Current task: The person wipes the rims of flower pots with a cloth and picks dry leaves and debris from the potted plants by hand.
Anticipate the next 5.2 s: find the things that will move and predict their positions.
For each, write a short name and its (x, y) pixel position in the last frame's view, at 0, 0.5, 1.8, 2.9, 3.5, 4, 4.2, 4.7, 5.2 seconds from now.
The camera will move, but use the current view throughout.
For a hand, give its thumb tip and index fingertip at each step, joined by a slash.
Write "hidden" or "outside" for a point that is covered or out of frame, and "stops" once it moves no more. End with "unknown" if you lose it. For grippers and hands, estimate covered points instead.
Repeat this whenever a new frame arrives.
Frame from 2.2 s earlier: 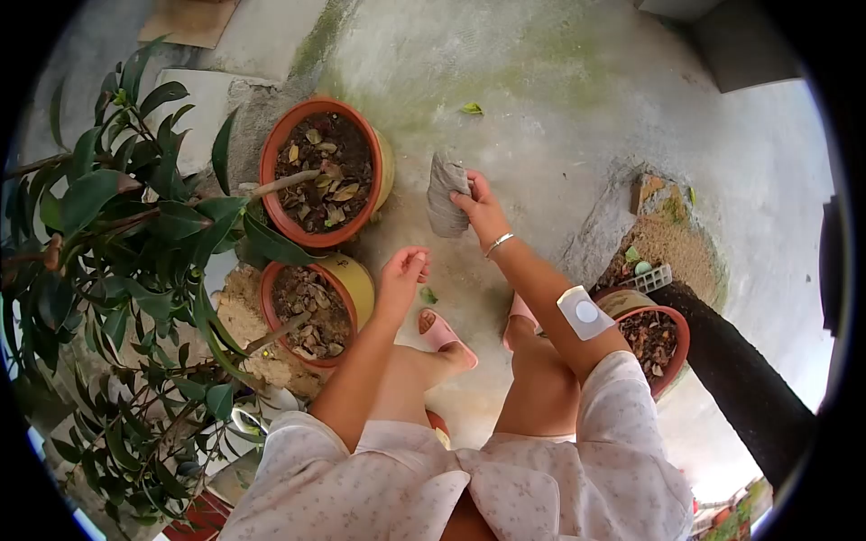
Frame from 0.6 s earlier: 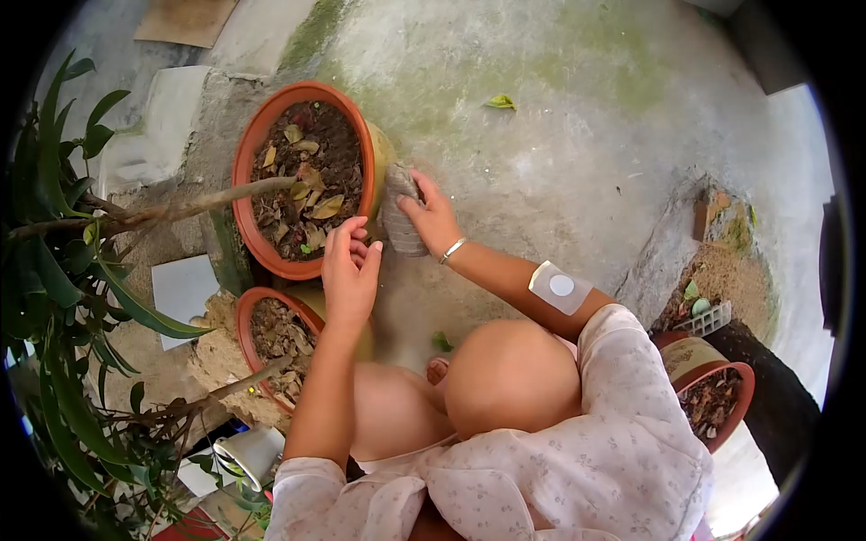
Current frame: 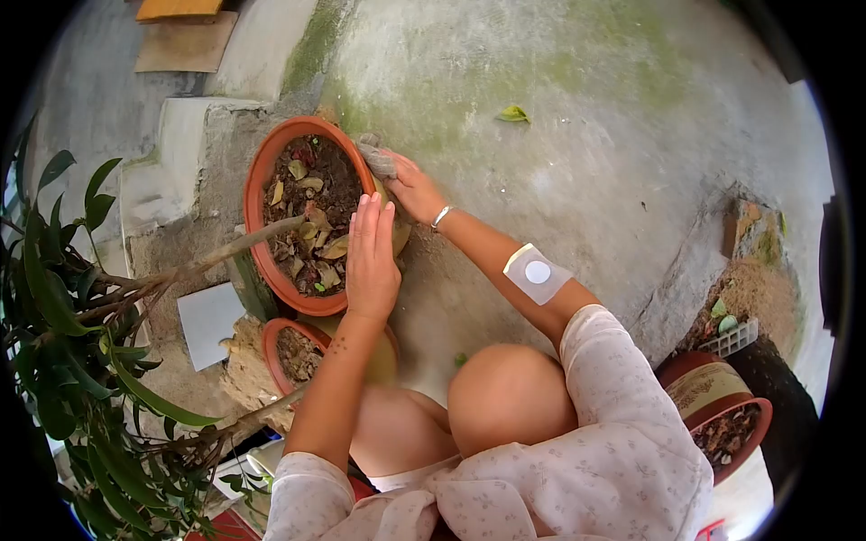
gray cloth: (377, 161) (318, 113) (362, 318) (343, 323) (257, 331) (274, 276) (288, 299) (386, 344) (398, 218)
left hand: (378, 243)/(388, 205) (377, 239)/(384, 217) (367, 337)/(364, 316) (331, 329)/(328, 319) (249, 331)/(246, 327) (275, 278)/(265, 279) (288, 303)/(276, 303) (371, 337)/(378, 321) (338, 321)/(350, 309)
right hand: (390, 181)/(377, 154) (325, 115)/(322, 128) (359, 297)/(355, 290) (311, 290)/(314, 285) (340, 199)/(351, 176) (376, 219)/(376, 211) (362, 231)/(363, 224) (387, 341)/(390, 317) (386, 236)/(400, 214)

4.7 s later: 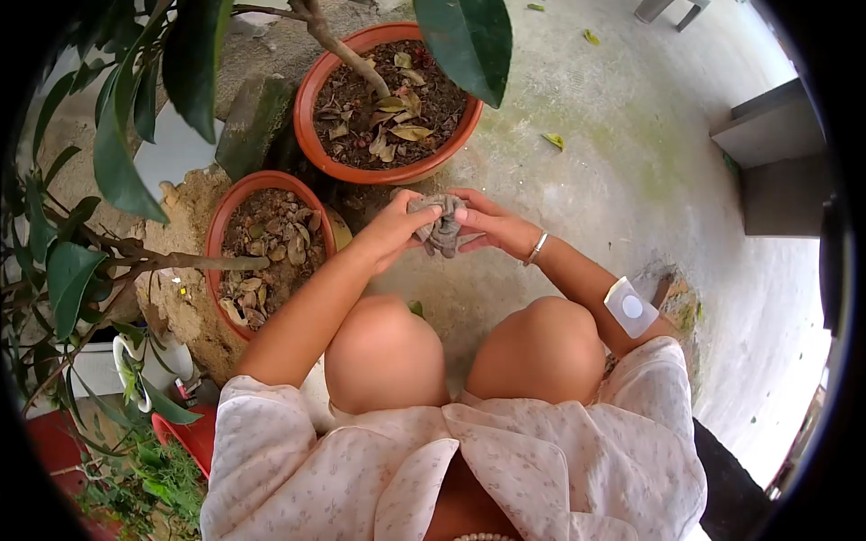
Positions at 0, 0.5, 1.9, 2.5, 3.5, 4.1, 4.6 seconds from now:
gray cloth: (438, 223) (467, 145) (452, 169) (484, 125) (476, 154) (504, 347) (537, 413)
left hand: (440, 205)/(433, 203) (392, 185)/(389, 188) (371, 197)/(375, 191) (376, 187)/(380, 184) (352, 169)/(370, 179) (463, 335)/(485, 344) (501, 426)/(501, 412)
right hand: (458, 214)/(450, 204) (456, 150)/(465, 145) (463, 159)/(460, 154) (480, 127)/(474, 129) (486, 151)/(468, 156) (535, 349)/(510, 341) (554, 415)/(553, 404)

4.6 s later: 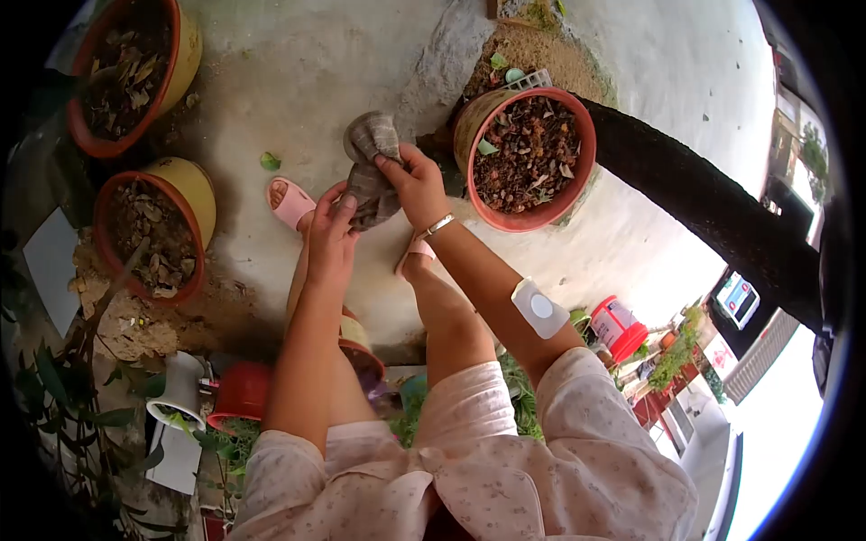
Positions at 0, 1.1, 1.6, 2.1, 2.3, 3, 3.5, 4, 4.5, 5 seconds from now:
gray cloth: (371, 168) (506, 87) (505, 79) (528, 78) (574, 91) (567, 215) (501, 229) (337, 184) (242, 220) (212, 243)
left hand: (345, 200)/(345, 187) (458, 198)/(459, 185) (501, 121)/(494, 99) (498, 117)/(495, 101) (496, 114)/(489, 97) (500, 115)/(491, 99) (498, 117)/(491, 101) (310, 172)/(341, 158) (237, 249)/(237, 235) (214, 263)/(210, 252)
right hand: (382, 160)/(380, 151) (517, 90)/(525, 87) (514, 54)/(524, 64) (542, 99)/(540, 79) (579, 114)/(581, 94) (562, 230)/(573, 217) (507, 242)/(507, 226) (337, 168)/(331, 145) (241, 209)/(230, 194) (201, 228)/(198, 215)

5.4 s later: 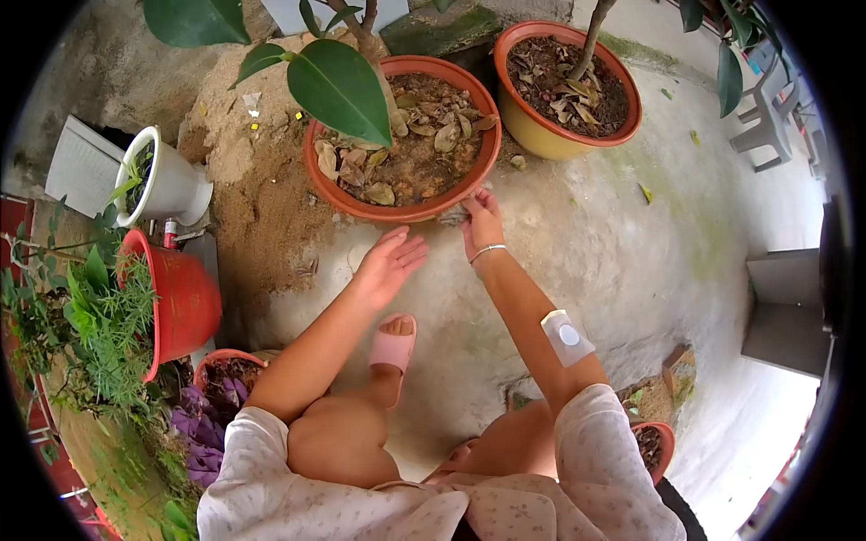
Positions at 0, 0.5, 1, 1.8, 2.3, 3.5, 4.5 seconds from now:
gray cloth: (455, 214) (351, 224) (312, 202) (299, 200) (293, 208) (298, 205) (305, 196)
small bunch of dry leaves: hidden hidden hidden (439, 167) (518, 166) (512, 228) (512, 228)
left hand: (401, 238)/(409, 230) (333, 223)/(333, 215) (289, 201)/(292, 192) (273, 197)/(275, 190) (271, 205)/(272, 199) (275, 200)/(275, 195) (291, 188)/(295, 178)
right hand: (468, 195)/(472, 184) (419, 236)/(418, 222) (365, 203)/(358, 192) (399, 159)/(397, 149) (476, 171)/(471, 158) (454, 141)/(450, 131) (354, 148)/(357, 143)

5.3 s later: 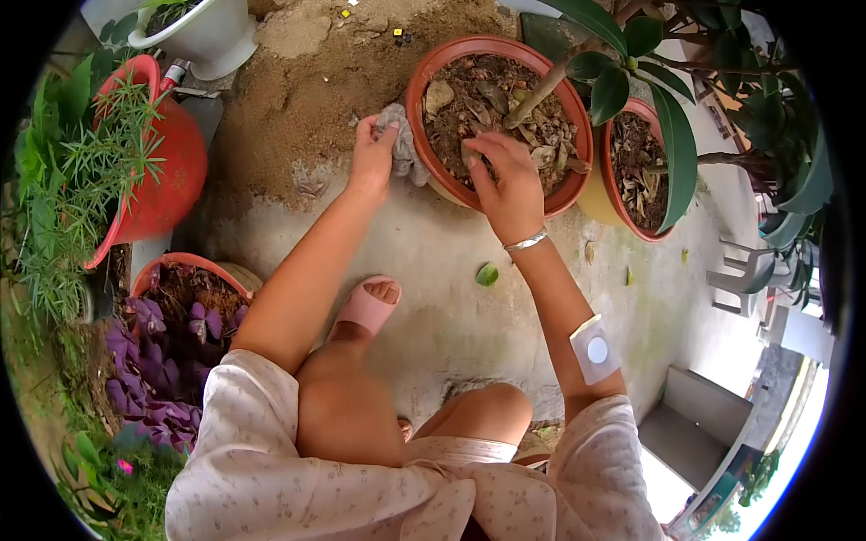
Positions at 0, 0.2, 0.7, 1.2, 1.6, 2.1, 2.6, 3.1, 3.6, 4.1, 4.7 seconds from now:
gray cloth: (402, 142) (442, 204) (447, 223) (572, 187) (460, 211) (409, 188) (400, 131) (408, 179) (439, 342) (359, 288) (161, 208)
dark curled leaf scrap: (471, 157) (560, 284) stops
left hand: (388, 123)/(385, 121) (434, 182)/(427, 174) (445, 224)/(441, 214) (459, 231)/(456, 219) (423, 232)/(421, 225) (417, 204)/(397, 185) (410, 151)/(408, 128) (412, 167)/(412, 168) (483, 393)/(451, 340) (410, 506)/(407, 473) (326, 473)/(321, 451)
right hand: (477, 163)/(475, 148) (505, 234)/(504, 224) (450, 223)/(448, 216) (565, 190)/(570, 177) (482, 212)/(474, 203) (426, 208)/(414, 198) (489, 271)/(482, 260) (467, 305)/(459, 294) (438, 344)/(447, 274) (376, 278)/(367, 239) (164, 193)/(173, 155)

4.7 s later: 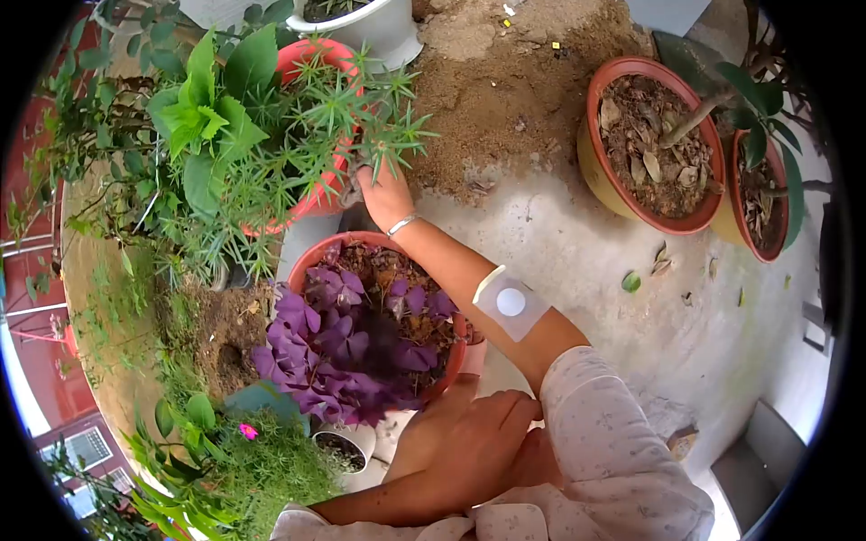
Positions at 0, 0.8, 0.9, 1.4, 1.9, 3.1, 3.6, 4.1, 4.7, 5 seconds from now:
gray cloth: (355, 187) (366, 69) (378, 91) (362, 214) (337, 247) (263, 205) (232, 232) (333, 217) (286, 224) (320, 230)
left hand: (536, 437)/(541, 416) (516, 435)/(513, 420) (509, 440)/(508, 422) (505, 465)/(498, 457) (397, 445)/(388, 429) (276, 219)/(259, 206) (251, 227)/(227, 224) (336, 207)/(338, 223) (291, 220)/(287, 226) (303, 225)/(299, 197)
right hand: (360, 173)/(368, 138) (365, 74)/(355, 67) (370, 104)/(374, 103) (366, 177)/(356, 178) (336, 220)/(330, 229) (317, 233)/(336, 234) (316, 259)/(343, 250) (372, 220)/(383, 224) (419, 222)/(432, 226) (417, 221)/(425, 228)

